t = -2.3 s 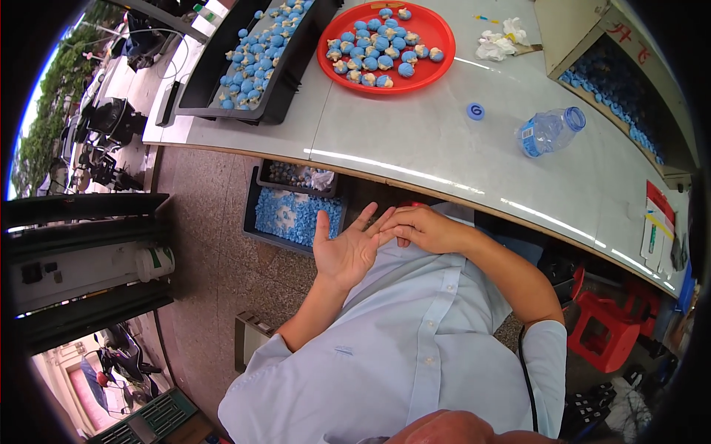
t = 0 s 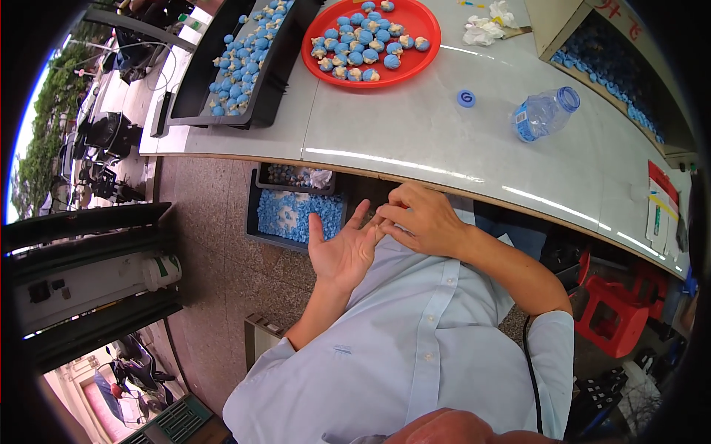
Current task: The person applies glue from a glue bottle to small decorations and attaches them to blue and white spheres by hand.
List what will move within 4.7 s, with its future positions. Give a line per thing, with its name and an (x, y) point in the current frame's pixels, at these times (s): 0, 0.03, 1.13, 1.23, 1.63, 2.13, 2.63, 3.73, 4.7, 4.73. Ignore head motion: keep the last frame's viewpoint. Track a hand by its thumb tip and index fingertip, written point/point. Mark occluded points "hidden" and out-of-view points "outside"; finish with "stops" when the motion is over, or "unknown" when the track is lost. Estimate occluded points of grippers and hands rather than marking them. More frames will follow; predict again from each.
left hand: (310, 210)/(369, 198) (310, 211)/(368, 199) (317, 206)/(373, 201) (317, 206)/(372, 200) (313, 209)/(366, 192) (314, 211)/(365, 186) (312, 211)/(362, 184) (313, 210)/(366, 183) stops
right hand: (390, 225)/(391, 216) (391, 227)/(392, 217) (400, 234)/(402, 228) (399, 228)/(399, 224) (385, 226)/(389, 218) (381, 213)/(383, 229) (377, 214)/(378, 231) (382, 215)/(383, 231) stops

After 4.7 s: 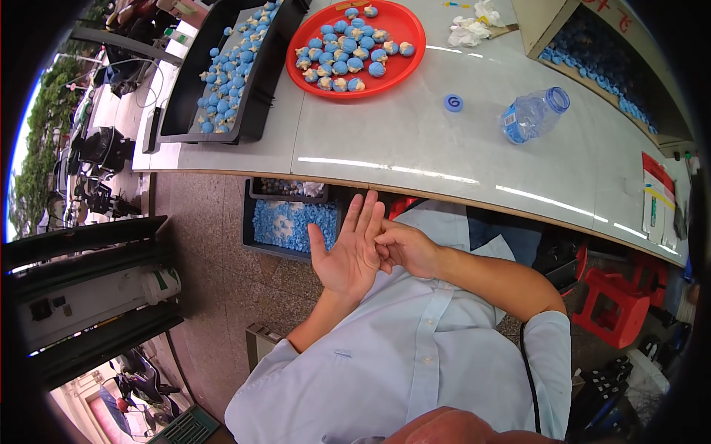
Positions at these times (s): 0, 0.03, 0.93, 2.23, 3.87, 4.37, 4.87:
left hand: (307, 222)/(359, 194) (307, 222)/(360, 194) (308, 222)/(361, 194) (312, 220)/(365, 194) (363, 270)/(358, 197) (382, 276)/(368, 198) (401, 283)/(381, 203)
right hand: (376, 228)/(374, 242) (376, 228)/(374, 243) (375, 236)/(368, 240) (376, 230)/(371, 239) (375, 227)/(381, 217) (378, 224)/(383, 210) (379, 221)/(385, 209)

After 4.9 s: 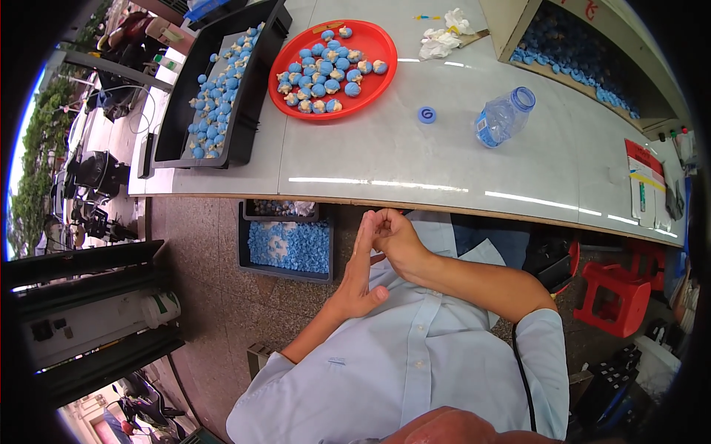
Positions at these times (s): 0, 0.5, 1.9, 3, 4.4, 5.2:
left hand: (388, 292)/(365, 217) (398, 296)/(375, 217) (402, 296)/(381, 227) (405, 292)/(382, 225) (403, 283)/(368, 216) (293, 243)/(339, 214)

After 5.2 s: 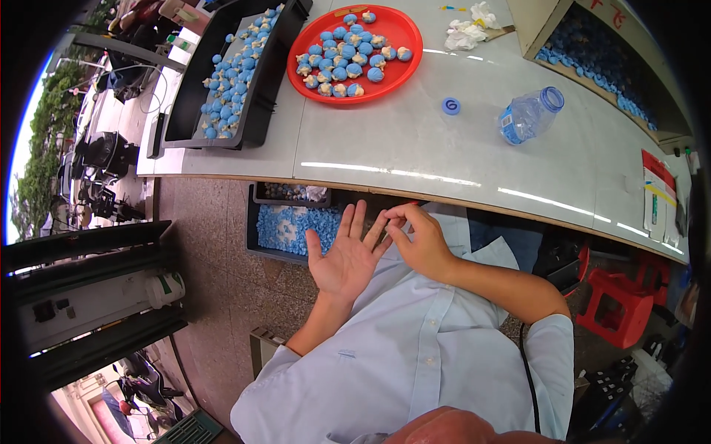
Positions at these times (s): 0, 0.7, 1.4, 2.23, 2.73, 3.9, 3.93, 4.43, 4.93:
left hand: (306, 228)/(354, 201) (307, 229)/(356, 196) (314, 236)/(351, 194) (347, 276)/(350, 209) (403, 282)/(417, 271) (401, 293)/(424, 280) (401, 293)/(424, 281) (403, 292)/(423, 280) (433, 132)/(427, 107)
right hand: (391, 227)/(390, 216) (393, 226)/(397, 220) (390, 261)/(395, 257) (390, 262)/(392, 250) (399, 256)/(396, 246) (418, 248)/(404, 246) (419, 249)/(404, 245) (420, 245)/(408, 243) (483, 216)/(495, 196)

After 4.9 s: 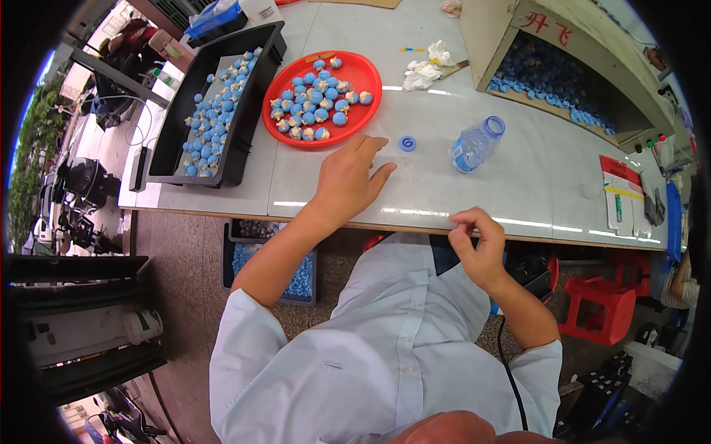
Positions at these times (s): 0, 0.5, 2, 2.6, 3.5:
clear plastic water bottle: (475, 145) (475, 146) (456, 160) (444, 149) (165, 92)
blue bottle cap: (407, 143) (406, 143) (465, 139) (452, 116) (151, 85)
left hand: (391, 168)/(385, 146) (408, 152)/(403, 135) (454, 149)/(470, 130) (456, 148)/(435, 125) (163, 79)/(150, 96)
right hand: (442, 240)/(452, 221) (453, 159)/(484, 126) (434, 168)/(463, 130) (432, 182)/(461, 129) (410, 227)/(424, 174)

